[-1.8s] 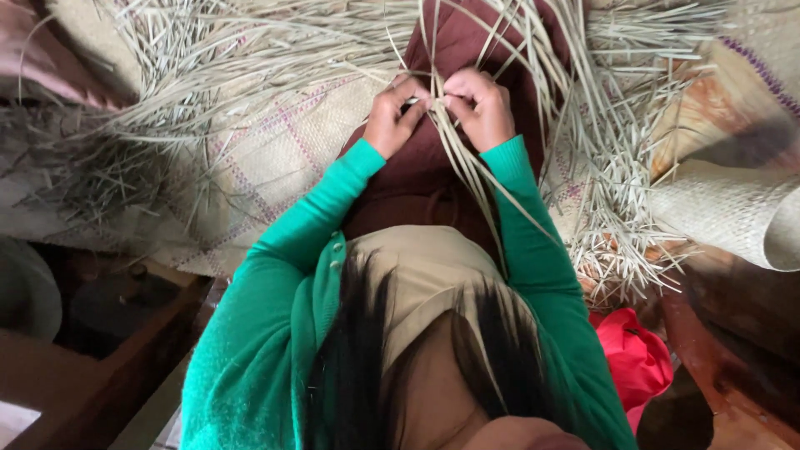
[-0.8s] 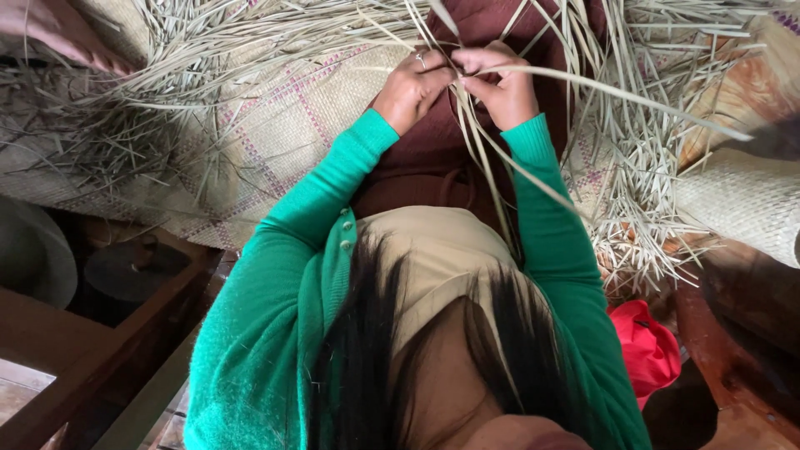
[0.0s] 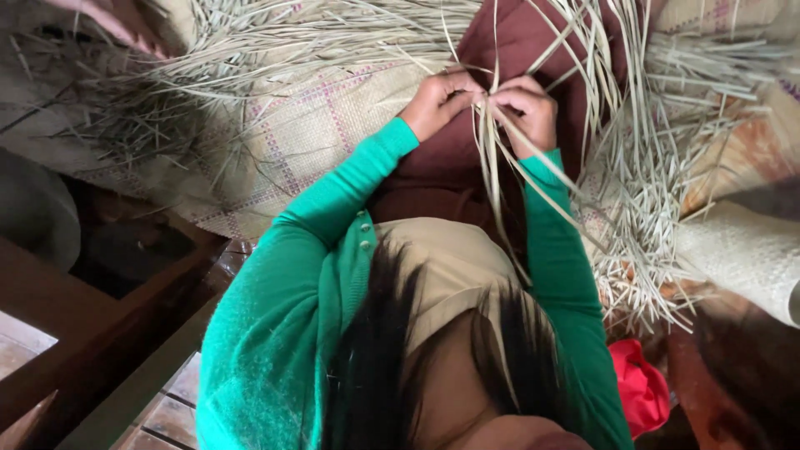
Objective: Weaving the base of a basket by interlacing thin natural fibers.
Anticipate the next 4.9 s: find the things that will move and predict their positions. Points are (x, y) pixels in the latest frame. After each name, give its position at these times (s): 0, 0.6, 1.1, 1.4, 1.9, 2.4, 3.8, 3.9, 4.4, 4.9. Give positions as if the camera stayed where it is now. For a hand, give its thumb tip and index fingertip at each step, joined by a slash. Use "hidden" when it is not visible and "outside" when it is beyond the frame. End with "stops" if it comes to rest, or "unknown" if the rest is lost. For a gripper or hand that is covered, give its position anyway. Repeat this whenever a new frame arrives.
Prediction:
left hand: (476, 99)/(480, 96) (479, 101)/(477, 93) (482, 103)/(490, 93) (482, 105)/(493, 98) (481, 103)/(490, 99) (482, 105)/(491, 102) (490, 88)/(485, 99) (492, 88)/(486, 98) (466, 98)/(467, 95) (480, 96)/(482, 95)
right hand: (485, 107)/(490, 101) (493, 98)/(488, 87) (504, 108)/(505, 75) (501, 107)/(504, 100) (495, 102)/(501, 100) (498, 107)/(501, 97) (509, 93)/(491, 101) (497, 97)/(486, 108) (477, 113)/(485, 107) (485, 112)/(480, 101)

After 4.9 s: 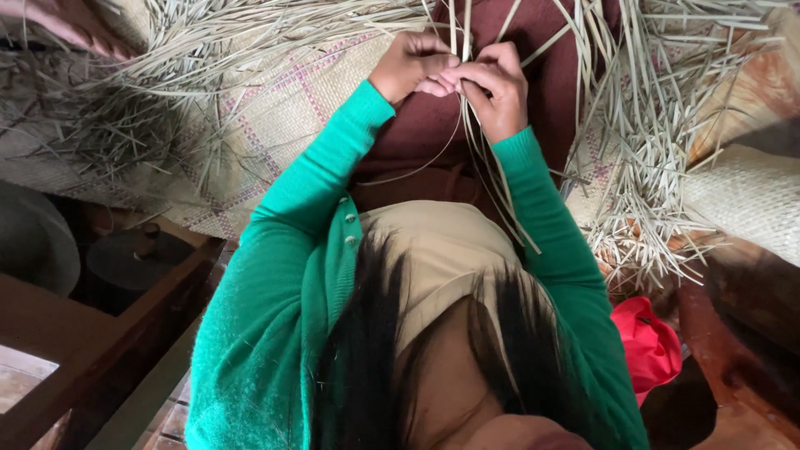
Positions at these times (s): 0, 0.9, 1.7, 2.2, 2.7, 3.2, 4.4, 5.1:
small weaving of pale fiber strips: (460, 72) (472, 92) (473, 98) (475, 98) (476, 101) (474, 96) (429, 52) (429, 51)
long pale fiber strand: hidden hidden hidden hidden (578, 57) (632, 54) (436, 43) (459, 48)
left hand: (453, 65)/(456, 63) (459, 90)/(462, 94) (460, 96)/(466, 91) (463, 91)/(465, 93) (466, 97)/(469, 92) (465, 93)/(466, 91) outside outside
right hand: (460, 82)/(453, 71) (609, 134)/(609, 129) (522, 85)/(534, 68) (576, 165)/(573, 165) (573, 72)/(588, 68) (633, 46)/(633, 41) (480, 134)/(477, 125) (512, 158)/(508, 152)

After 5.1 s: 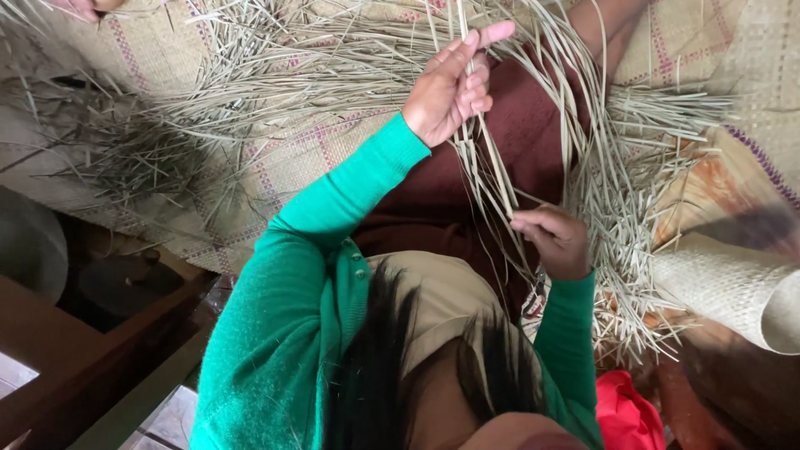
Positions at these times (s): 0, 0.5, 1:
small weaving of pale fiber strips: (460, 127) (481, 145) (489, 150)
long pale fiber strand: (484, 129) (496, 133) (469, 137)
left hand: (468, 36)/(507, 24) (456, 20)/(447, 34) (464, 84)/(459, 91)
right hand: (519, 222)/(515, 217) (518, 201)/(516, 202) (498, 140)/(489, 137)

